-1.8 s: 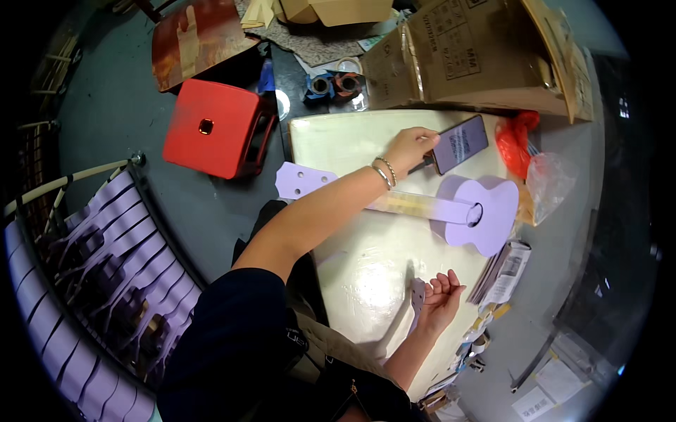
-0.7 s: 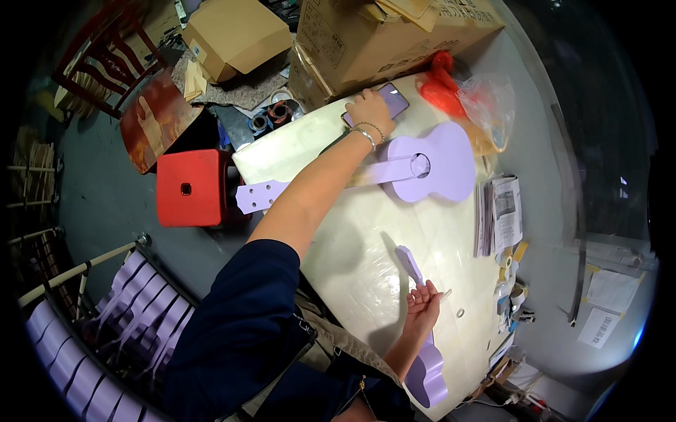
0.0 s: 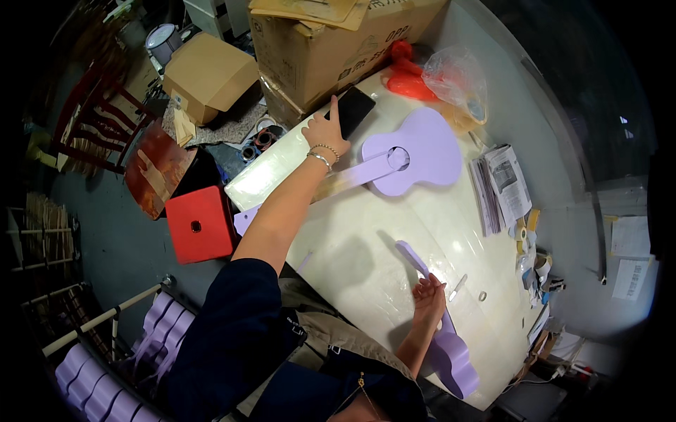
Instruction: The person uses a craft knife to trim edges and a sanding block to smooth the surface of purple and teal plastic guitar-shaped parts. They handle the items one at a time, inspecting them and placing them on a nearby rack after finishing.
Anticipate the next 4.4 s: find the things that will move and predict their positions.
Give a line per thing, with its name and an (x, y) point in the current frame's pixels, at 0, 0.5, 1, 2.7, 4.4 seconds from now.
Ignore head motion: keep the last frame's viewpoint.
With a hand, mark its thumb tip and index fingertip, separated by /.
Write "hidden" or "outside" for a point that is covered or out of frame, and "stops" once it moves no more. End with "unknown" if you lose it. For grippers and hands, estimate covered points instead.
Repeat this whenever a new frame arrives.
black smartphone: (352, 110) (380, 87) (412, 126) (412, 126) hidden
purple ukulele body with neck: (448, 346) (448, 346) (448, 346) (442, 329) (390, 286)
left hand: (343, 144)/(333, 97) (364, 111)/(367, 70) (399, 190)/(407, 179) (432, 333)/(440, 301) (408, 329)/(410, 327)
right hand: (445, 284)/(431, 275) (429, 295)/(418, 287) (422, 324)/(416, 315) (435, 359)/(450, 347) (453, 285)/(452, 281)

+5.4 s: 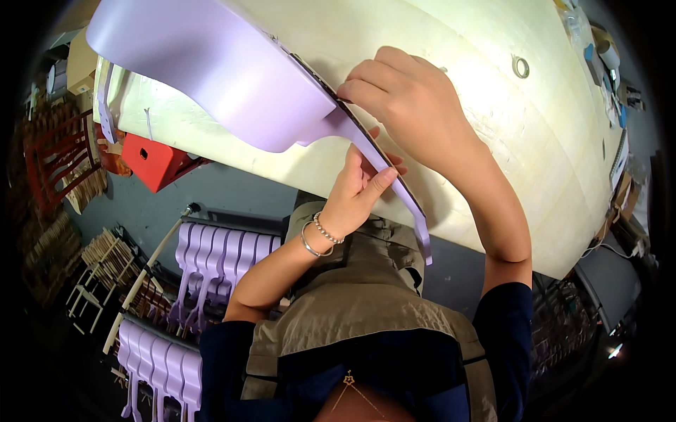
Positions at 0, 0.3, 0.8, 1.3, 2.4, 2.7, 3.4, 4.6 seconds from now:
purple ukulele body with neck: (269, 100) (274, 103) (279, 105) (280, 104) (282, 104) (282, 102) (283, 102) (278, 86)
craft knife with taped handle: (441, 71) (437, 63) (440, 61) (445, 68) (453, 78) (455, 78) (457, 83) (509, 122)
left hand: (392, 172)/(377, 129) (391, 172)/(376, 131) (394, 174)/(377, 131) (395, 173)/(378, 132) (395, 171)/(378, 131) (396, 172)/(378, 131) (397, 170)/(378, 131) (365, 126)/(348, 87)
right hand: (376, 108)/(359, 93) (377, 111)/(357, 92) (382, 110)/(366, 98) (379, 111)/(365, 98) (385, 117)/(372, 106) (384, 115)/(373, 104) (388, 118)/(379, 109) (491, 113)/(479, 79)

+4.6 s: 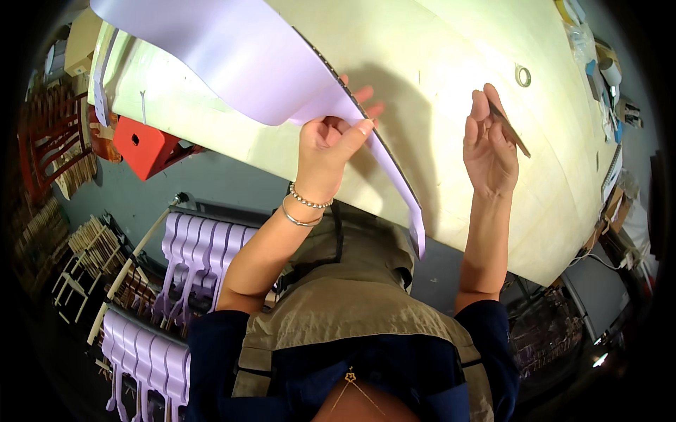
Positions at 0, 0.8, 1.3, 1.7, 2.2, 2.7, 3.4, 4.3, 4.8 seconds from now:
purple ukulele body with neck: (280, 76) (294, 75) (295, 76) (292, 77) (287, 78) (280, 84) (257, 81) (257, 65) (240, 80)
craft knife with taped handle: (509, 128) (421, 89) (424, 102) (430, 119) (430, 132) (433, 152) (456, 158) (460, 83) (460, 83)
left hand: (365, 122)/(350, 81) (408, 193)/(396, 146) (407, 192)/(395, 145) (407, 192)/(395, 146) (406, 190)/(397, 148) (406, 194)/(396, 151) (388, 181)/(377, 136) (358, 115)/(350, 90) (351, 156)/(332, 101)
right hand: (492, 118)/(482, 84) (381, 90)/(364, 79) (394, 103)/(374, 92) (399, 117)/(386, 109) (405, 140)/(391, 120) (406, 152)/(396, 134) (440, 159)/(443, 142) (565, 96)/(577, 87) (586, 85)/(591, 62)

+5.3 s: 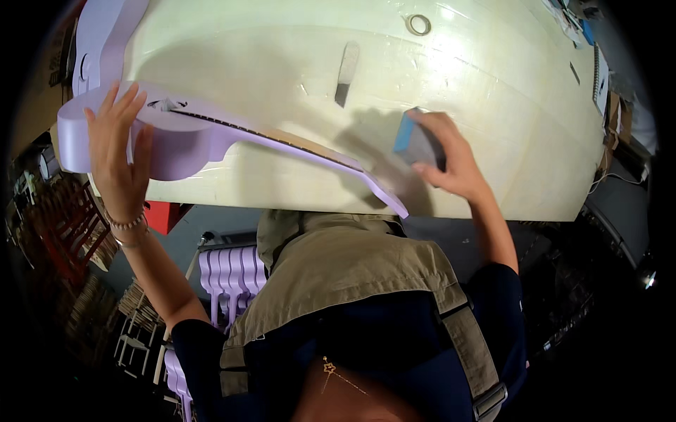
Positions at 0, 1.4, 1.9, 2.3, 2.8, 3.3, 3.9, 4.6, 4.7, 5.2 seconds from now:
purple ukulele body with neck: (188, 140) (184, 148) (186, 145) (182, 152) (186, 149) (193, 140) (187, 139) (189, 122) (180, 132) (166, 156)
gray and blue sanding block: (419, 142) (303, 134) (249, 108) (241, 114) (336, 140) (311, 125) (334, 130) (436, 98) stops
left hand: (141, 119)/(142, 94) (155, 116)/(172, 91) (162, 109)/(171, 94) (164, 113)/(172, 95) (164, 113)/(176, 95) (164, 103)/(180, 85) (147, 116)/(164, 92) (257, 136)/(264, 119) (237, 137)/(256, 112) (203, 245)/(289, 232)
right hand: (416, 168)/(414, 112) (317, 146)/(304, 102) (271, 125)/(249, 79) (256, 129)/(238, 81) (342, 159)/(331, 113) (316, 146)/(303, 100) (340, 156)/(325, 111) (351, 180)/(349, 146) (353, 183)/(350, 153) (405, 220)/(407, 233)

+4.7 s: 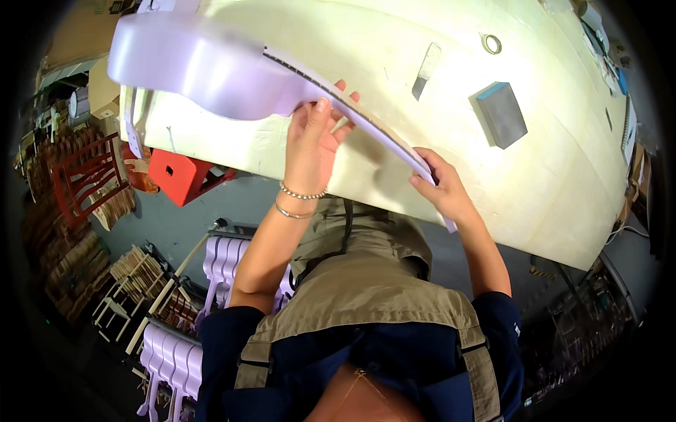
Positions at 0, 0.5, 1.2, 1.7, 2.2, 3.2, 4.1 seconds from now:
purple ukulele body with neck: (245, 82) (261, 61) (246, 121) (295, 269) (396, 187) (398, 196) (399, 190)
gray and blue sanding block: (497, 114) (497, 114) (497, 114) (497, 114) (491, 103) (415, 135) (371, 102)
left hand: (314, 96)/(333, 83) (271, 175)/(386, 183) (366, 252)/(367, 204) (361, 160)/(370, 55) (354, 81)/(351, 70) (320, 108)/(364, 98) (323, 106)/(367, 98)
right hand: (410, 181)/(410, 153) (465, 222)/(470, 231) (485, 180)/(480, 188) unknown

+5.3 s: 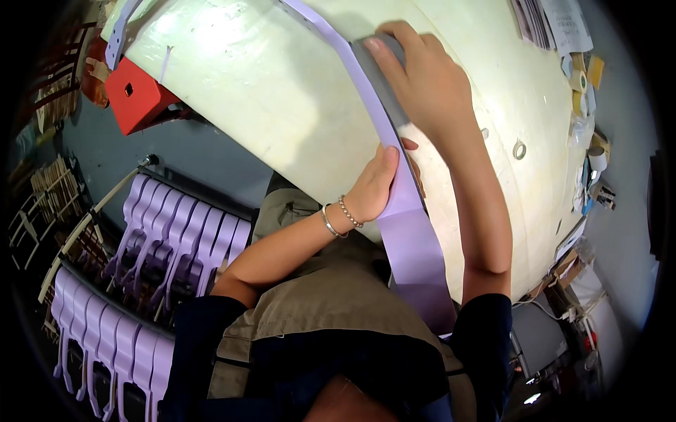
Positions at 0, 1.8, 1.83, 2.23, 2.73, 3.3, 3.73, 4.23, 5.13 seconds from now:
purple ukulele body with neck: (410, 241) (346, 225) (340, 217) (313, 292) outside outside outside outside outside
gray and blue sanding block: (380, 72) (409, 52) stops
purple ukulele body with neck: hidden (271, 405) (271, 405) (271, 405) (271, 405) (271, 405) (271, 405) (269, 400) (297, 420)
left hand: (388, 144)/(414, 150) (487, 303)/(490, 271) (502, 304)/(508, 264) (472, 349)/(463, 323) (404, 348)/(406, 337) (390, 333)/(393, 323) (392, 326)/(395, 316) (393, 316)/(397, 308) (369, 370)/(382, 364)
right hand: (367, 43)/(384, 34) (384, 293)/(470, 264) (374, 287)/(463, 263) (344, 345)/(378, 355) outside outside outside outside outside

